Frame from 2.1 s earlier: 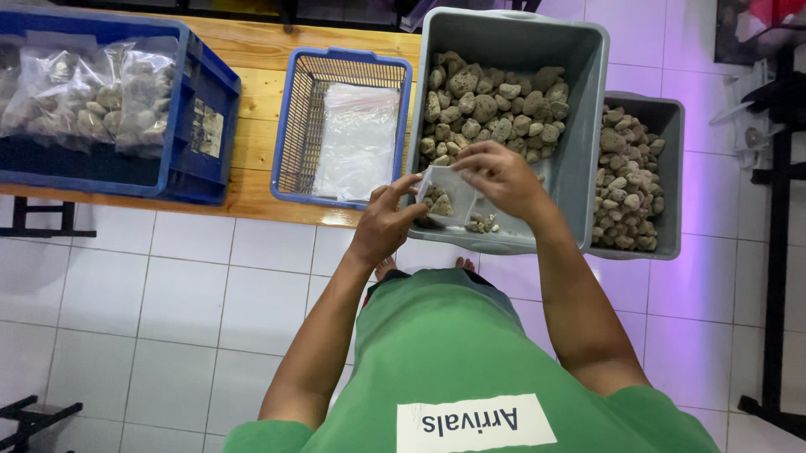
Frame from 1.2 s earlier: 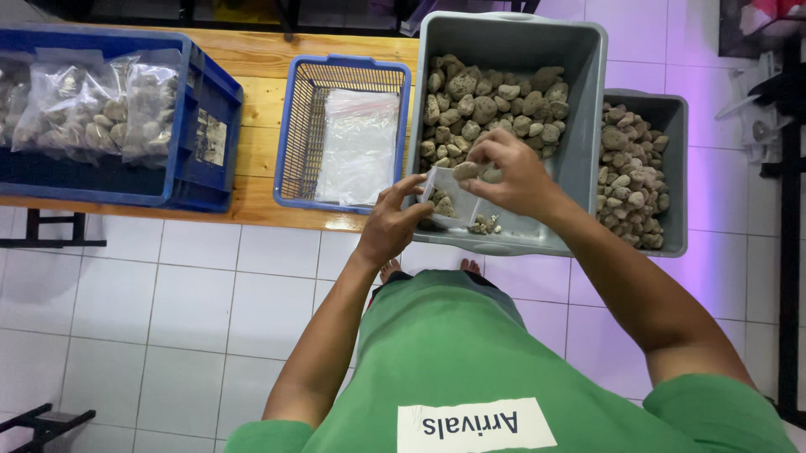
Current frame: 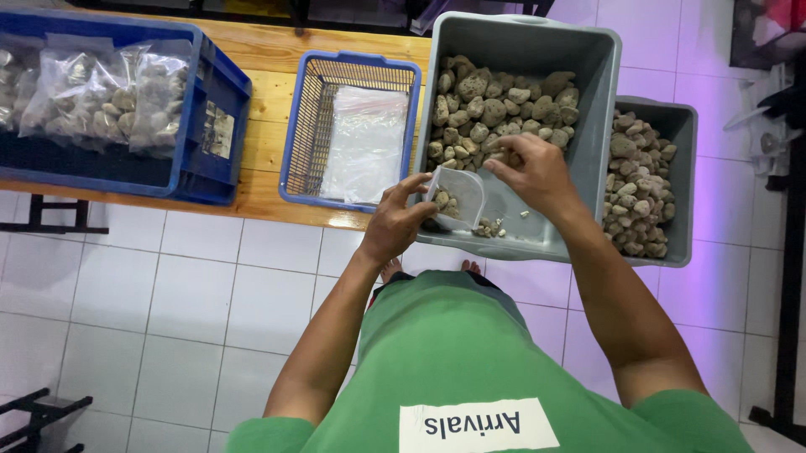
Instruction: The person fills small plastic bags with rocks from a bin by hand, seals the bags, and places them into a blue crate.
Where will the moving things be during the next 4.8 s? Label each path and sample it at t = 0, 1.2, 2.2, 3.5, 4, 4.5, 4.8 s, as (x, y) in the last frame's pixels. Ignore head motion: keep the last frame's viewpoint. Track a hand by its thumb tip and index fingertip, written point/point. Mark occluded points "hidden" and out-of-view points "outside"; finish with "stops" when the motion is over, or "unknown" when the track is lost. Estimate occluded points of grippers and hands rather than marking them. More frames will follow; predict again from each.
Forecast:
right hand: (490, 171)/(498, 151) (476, 194)/(480, 190) (472, 239)/(479, 231) (462, 195)/(466, 185) (463, 204)/(466, 194) (457, 202)/(463, 175) (475, 174)/(481, 169)

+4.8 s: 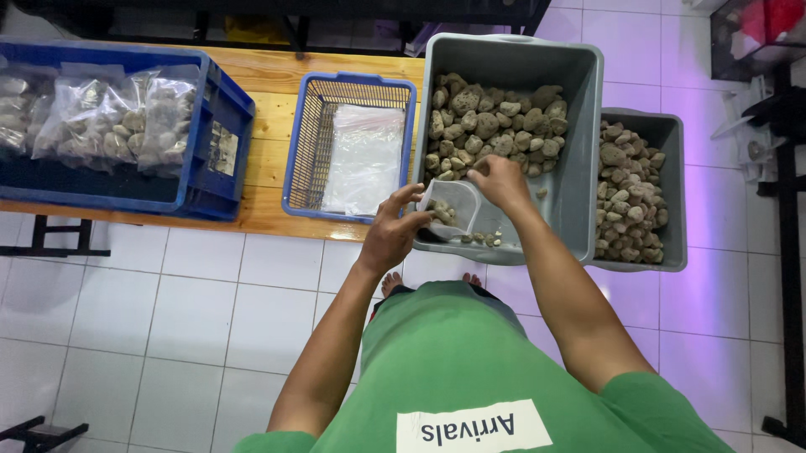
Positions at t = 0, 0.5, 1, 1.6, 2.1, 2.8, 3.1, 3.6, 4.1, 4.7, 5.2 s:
right hand: (472, 180)/(478, 175) (474, 194)/(483, 196) (464, 211)/(463, 202) (486, 192)/(473, 196) (464, 178)/(470, 166) (476, 178)/(471, 166) (470, 179)/(471, 175) (453, 203)/(457, 194) (467, 186)/(467, 170) (484, 207)/(484, 199) (473, 210)/(469, 191)

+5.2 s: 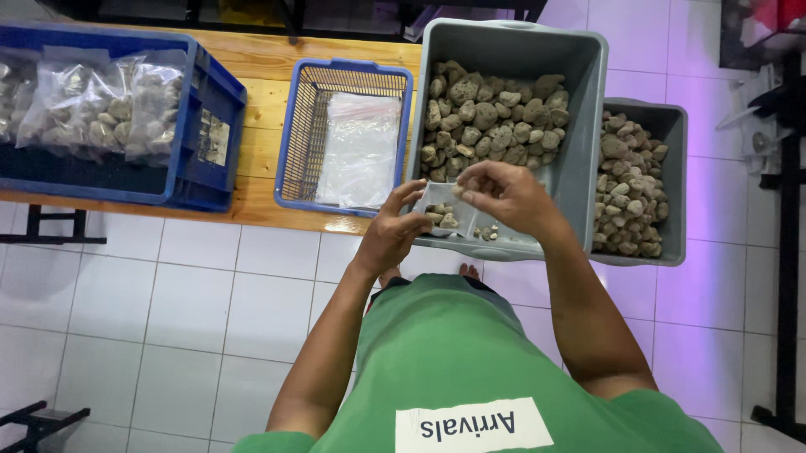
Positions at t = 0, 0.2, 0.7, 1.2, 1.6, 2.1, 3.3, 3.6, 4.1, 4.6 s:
left hand: (432, 232)/(432, 235) (432, 231)/(432, 234) (428, 235)/(427, 237) (430, 231)/(433, 235) (425, 224)/(429, 229) (421, 219)/(424, 224) (428, 219)/(428, 223) stops
right hand: (467, 206)/(463, 187) (480, 171)/(476, 160) (462, 203)/(466, 195) (452, 227)/(457, 202) (486, 191)/(470, 195) (484, 217)/(472, 216) (459, 170)/(456, 155) (475, 171)/(478, 163) (466, 236)/(474, 231) (478, 211)/(477, 197)

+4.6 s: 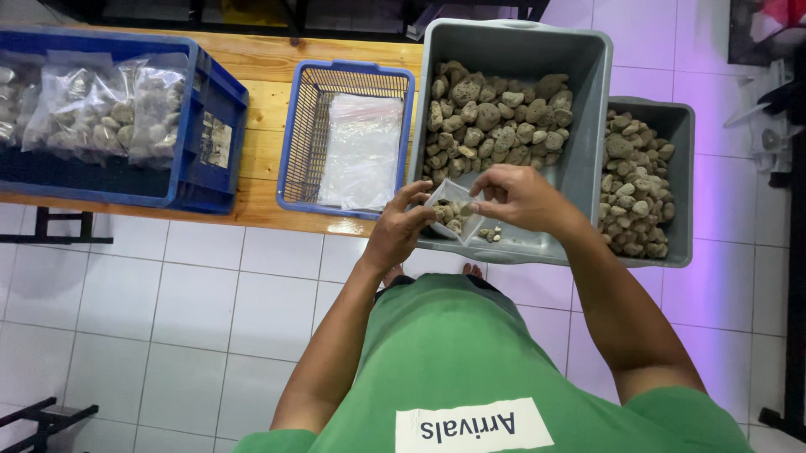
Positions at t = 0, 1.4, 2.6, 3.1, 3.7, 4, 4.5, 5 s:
small beige rock: hidden hidden hidden hidden (470, 151) (465, 183) hidden hidden
right hand: (478, 215)/(477, 201) (481, 166)/(483, 153) (477, 195)/(478, 185) (476, 173)/(482, 166) (465, 157)/(473, 157) (471, 192)/(471, 182) (449, 178)/(444, 162) (449, 163)/(453, 152)

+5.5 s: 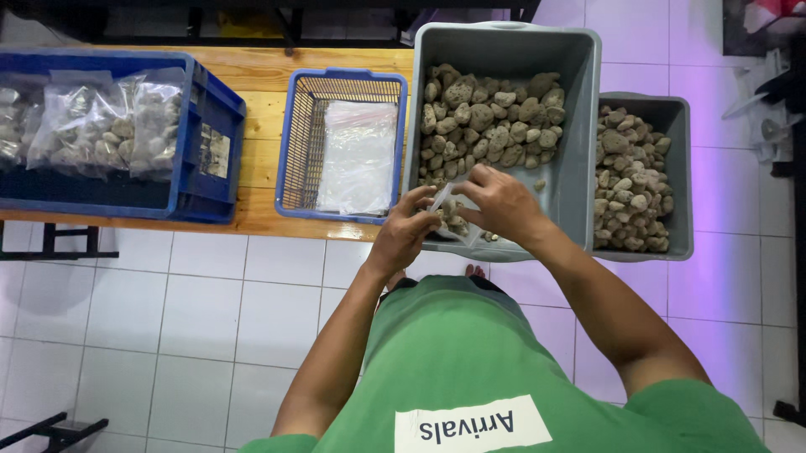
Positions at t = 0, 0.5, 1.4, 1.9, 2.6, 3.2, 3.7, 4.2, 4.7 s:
small clear plastic bag: (456, 215) (454, 217) (451, 218) (452, 215) (457, 217) (460, 216) (474, 211) (482, 204) (481, 212)
left hand: (440, 231)/(439, 234) (436, 233)/(436, 235) (435, 235)/(435, 239) (439, 231)/(437, 232) (440, 231)/(440, 233) (445, 230)/(446, 232) (454, 225)/(454, 230) (465, 217)/(464, 219) (462, 222)/(461, 225)
right hand: (456, 215)/(462, 198) (451, 246)/(460, 229) (472, 175)/(471, 169) (483, 177)/(473, 162) (482, 245)/(484, 238) (503, 225)/(504, 221) (488, 198)/(488, 192) (512, 200)/(508, 187) (533, 176)/(536, 169)

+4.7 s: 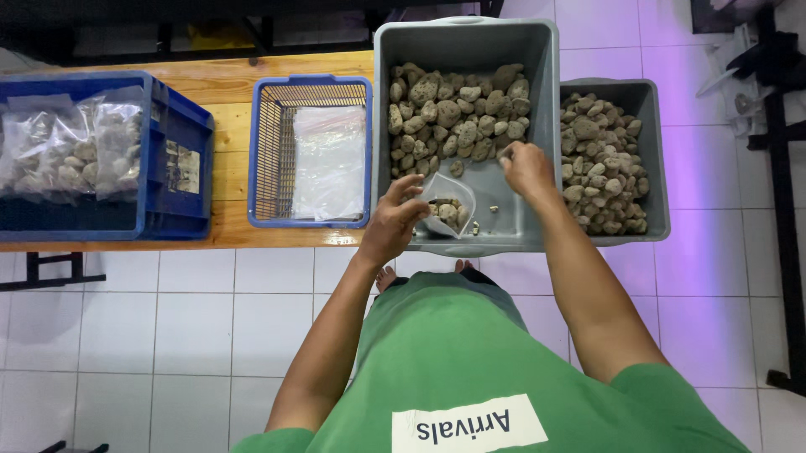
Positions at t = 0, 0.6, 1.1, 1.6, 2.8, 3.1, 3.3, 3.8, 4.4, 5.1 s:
small clear plastic bag: (446, 206) (446, 209) (444, 210) (432, 215) (429, 218) (431, 220) (430, 217) (432, 216) (452, 194) (444, 185)
left hand: (428, 218)/(427, 221) (426, 224)/(425, 228) (422, 225)/(422, 229) (413, 231)/(413, 236) (413, 239)/(412, 243) (417, 239)/(415, 241) (417, 236)/(416, 238) (422, 234)/(419, 237) (429, 207)/(426, 209) (424, 187)/(424, 186)
right hand: (500, 165)/(503, 159) (471, 186)/(474, 169) (461, 166)/(461, 156) (457, 166)/(465, 152) (453, 170)/(446, 170) (446, 189)/(448, 177) (440, 181)/(452, 174) (451, 235)/(449, 230) (483, 189)/(476, 189) (477, 189)/(459, 171)

